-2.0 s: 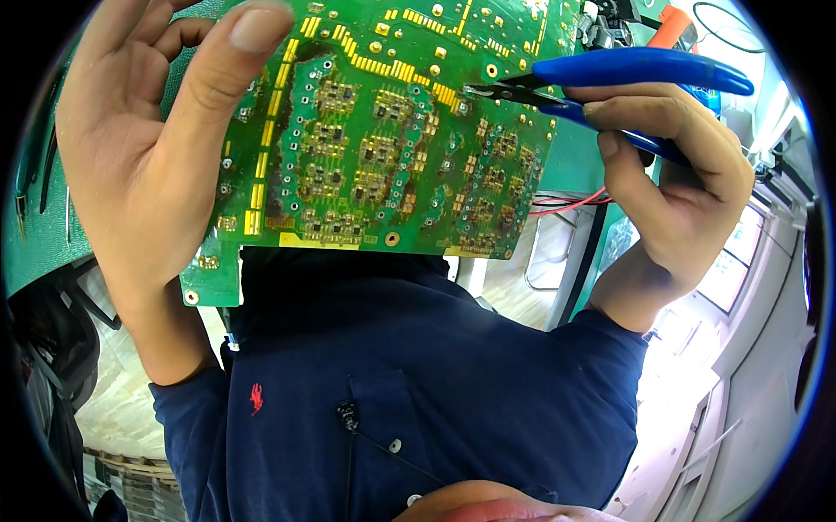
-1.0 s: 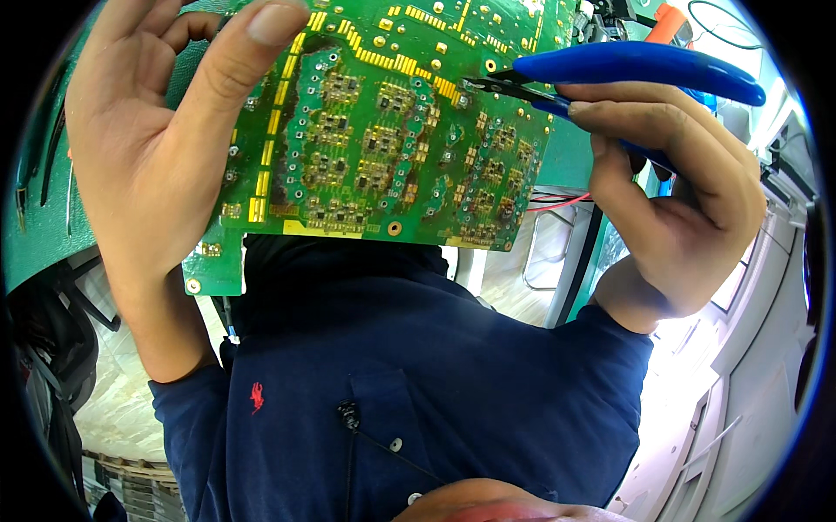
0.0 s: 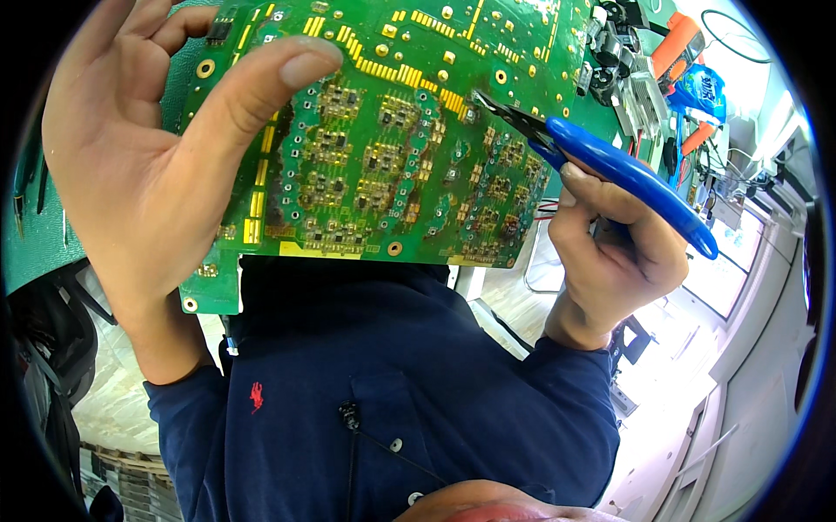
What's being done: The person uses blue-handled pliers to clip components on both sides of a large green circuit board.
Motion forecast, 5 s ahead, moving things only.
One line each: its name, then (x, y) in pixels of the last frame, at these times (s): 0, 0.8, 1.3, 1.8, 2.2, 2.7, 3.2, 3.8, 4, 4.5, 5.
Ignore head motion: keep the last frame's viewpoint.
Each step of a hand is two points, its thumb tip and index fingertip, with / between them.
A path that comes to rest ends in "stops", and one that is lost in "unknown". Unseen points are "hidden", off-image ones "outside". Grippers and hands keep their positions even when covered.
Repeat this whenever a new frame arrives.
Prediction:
large green circuit board: (392, 104) (399, 105) (398, 107) (393, 107) (393, 107) (394, 111) (429, 62) (429, 62) (429, 62) (429, 62) (439, 44)
blue-handled pliers: (581, 157) (587, 155) (594, 145) (573, 160) (568, 163) (578, 161) (675, 136) (730, 153) (678, 50) (663, 194) (664, 157)
left hand: (265, 57)/outside (248, 47)/outside (261, 50)/outside (244, 62)/outside stops
right hand: (582, 193)/(582, 169) (572, 180)/(577, 163) (590, 173)/(589, 147) (548, 176)/(557, 160) (541, 176)/(551, 164) (549, 174)/(560, 170) (663, 192)/(692, 169) (759, 239)/(787, 162) (773, 241)/(785, 151) (708, 220)/(668, 143) (693, 194)/(673, 142)

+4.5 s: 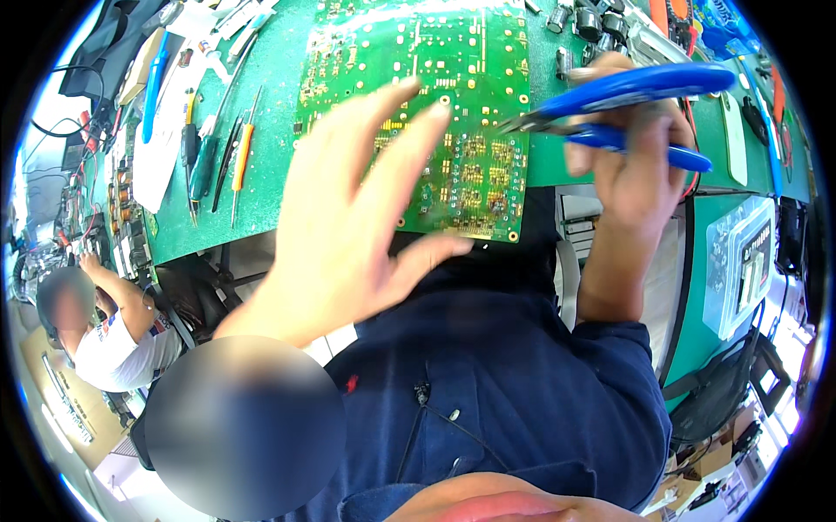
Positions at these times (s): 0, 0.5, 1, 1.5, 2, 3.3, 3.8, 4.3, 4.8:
large green circuit board: (418, 98) (415, 98) (422, 71) (322, 33) (171, 114) (371, 192) (368, 191) (375, 195) (378, 191)
blue-handled pliers: (598, 115) (653, 92) (659, 95) (646, 100) (645, 102) (630, 83) (523, 132) (481, 140) (467, 163)
left hand: (442, 240)/(442, 112) (375, 182)/(385, 123) (348, 200)/(366, 99) (289, 100)/(284, 65) (140, 170)/(149, 123) (383, 269)/(389, 230) (387, 302)/(379, 262) (411, 311)/(395, 266) (407, 313)/(405, 263)
right hand: (669, 110)/(582, 68) (704, 114)/(655, 71) (699, 115)/(657, 83) (681, 109)/(643, 83) (671, 107)/(637, 82) (691, 117)/(628, 66) (555, 110)/(524, 75) (477, 127)/(474, 97) (457, 174)/(457, 141)

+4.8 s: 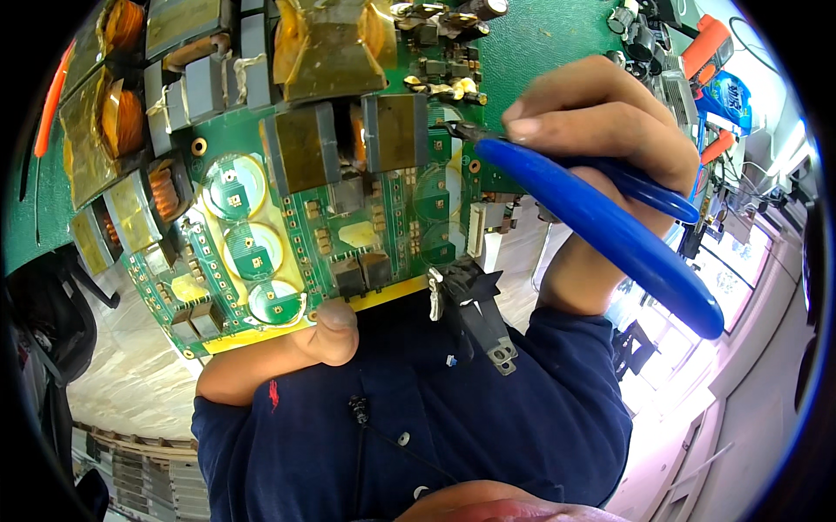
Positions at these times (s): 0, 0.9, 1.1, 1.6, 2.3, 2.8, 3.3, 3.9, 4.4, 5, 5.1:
blue-handled pliers: (575, 189) (577, 152) (586, 148) (585, 124) (570, 174) (590, 161) (575, 166) (573, 144) (582, 158) (600, 144) (593, 145)
left hand: (324, 334)/(301, 249) (318, 294)/(338, 297) (333, 312)/(295, 235) (339, 302)/(342, 275) (315, 283)/(329, 232) (332, 281)/(341, 220) (325, 280)/(345, 224) (301, 289)/(319, 231) (315, 280)/(340, 229) (314, 275)/(373, 236) (312, 259)/(390, 251)
right hand: (568, 207)/(537, 126) (586, 169)/(510, 101) (612, 192)/(530, 78) (613, 183)/(623, 122) (639, 210)/(597, 119) (606, 187)/(600, 137) (594, 174)/(571, 127) (563, 163)/(563, 141) (586, 166)/(578, 133) (614, 186)/(615, 162) (613, 188)/(614, 163)

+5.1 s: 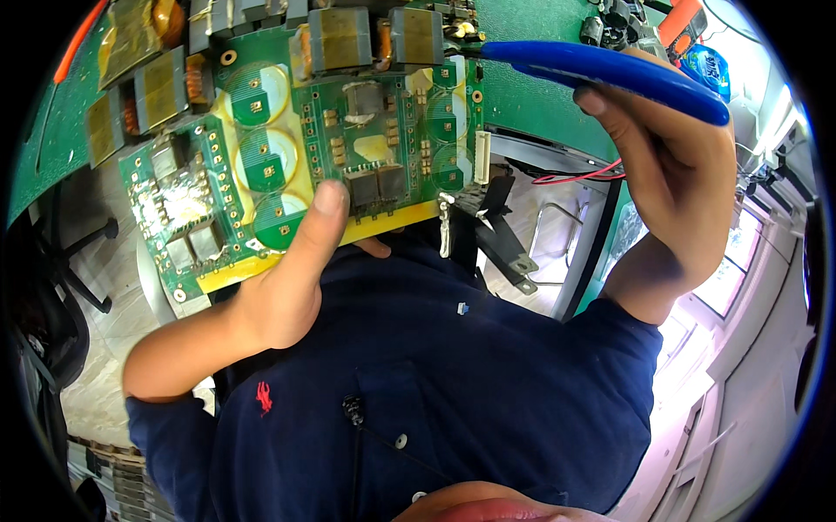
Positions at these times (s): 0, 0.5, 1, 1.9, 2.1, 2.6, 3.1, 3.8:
large green circuit board: (290, 68) (283, 67) (287, 58) (298, 48) stops
blue-handled pliers: (575, 68) (572, 70) (560, 96) (565, 83) (567, 79) (576, 81) (580, 77) (548, 74)
left hand: (313, 178)/(390, 189) (305, 180)/(373, 184) (309, 182)/(380, 181) (300, 183)/(374, 177) (294, 182)/(369, 172) (296, 182)/(372, 171) (303, 179)/(377, 173) (310, 183)/(375, 174)
right hand: (599, 104)/(595, 81) (591, 110)/(588, 89) (560, 107)/(549, 75) (563, 113)/(550, 80) (571, 115)/(562, 84) (586, 97)/(575, 64) (583, 104)/(580, 69) (557, 112)/(541, 80)

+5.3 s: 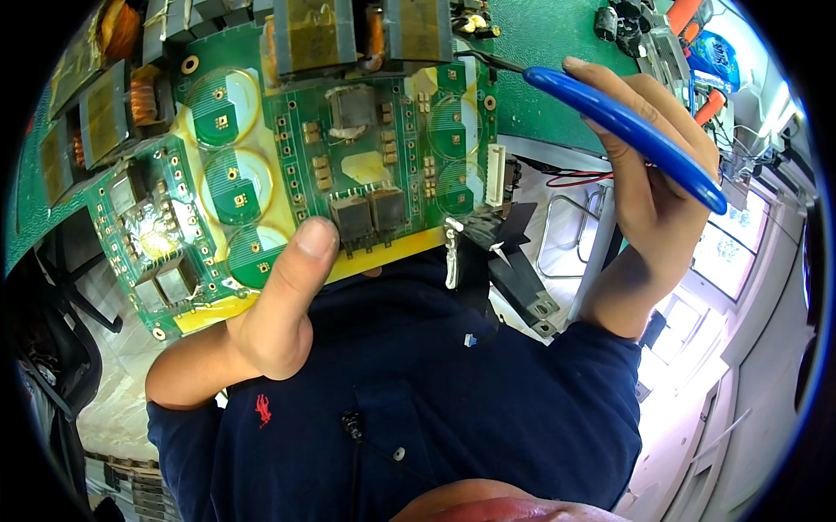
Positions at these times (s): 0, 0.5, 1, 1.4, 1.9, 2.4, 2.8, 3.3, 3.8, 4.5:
blue-handled pliers: (594, 111) (572, 84) (573, 47) (587, 26) (558, 32) (574, 35) (571, 49) (577, 61) (579, 63) (585, 74)
left hand: (285, 227)/(360, 201) (292, 224)/(373, 206) (287, 230)/(362, 213) (289, 232)/(356, 208) (281, 235)/(337, 208) (280, 233)/(341, 206) (280, 241)/(355, 213) (282, 244)/(347, 211) unknown
right hand: (604, 116)/(588, 72) (618, 74)/(581, 34) (574, 9)/outside (571, 24)/(546, 2) (587, 60)/(563, 33) (603, 66)/(582, 30) (602, 88)/(579, 54) (599, 102)/(580, 59) (607, 110)/(592, 69) (602, 122)/(593, 80)

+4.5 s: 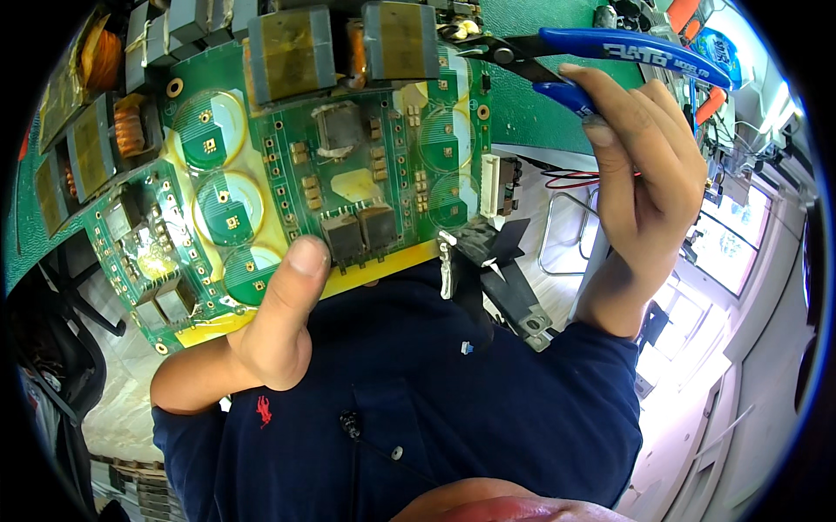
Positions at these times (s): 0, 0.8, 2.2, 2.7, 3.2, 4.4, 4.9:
large green circuit board: (256, 82) (238, 94) (298, 47) (291, 50) (298, 35) (267, 58) (278, 53)
blue-handled pliers: (575, 69) (580, 86) (643, 64) (628, 64) (620, 124) (631, 125) (690, 129)
left hand: (276, 246)/(333, 211) (264, 252)/(332, 221) (331, 224)/(418, 210) (319, 229)/(406, 213) (320, 226)/(409, 193) (274, 231)/(334, 191) (313, 228)/(337, 187)
right hand: (594, 119)/(583, 76) (592, 96)/(567, 47) (670, 131)/(638, 80) (643, 138)/(627, 74) (608, 190)/(615, 135) (602, 157)/(611, 104) (746, 210)/(729, 143)

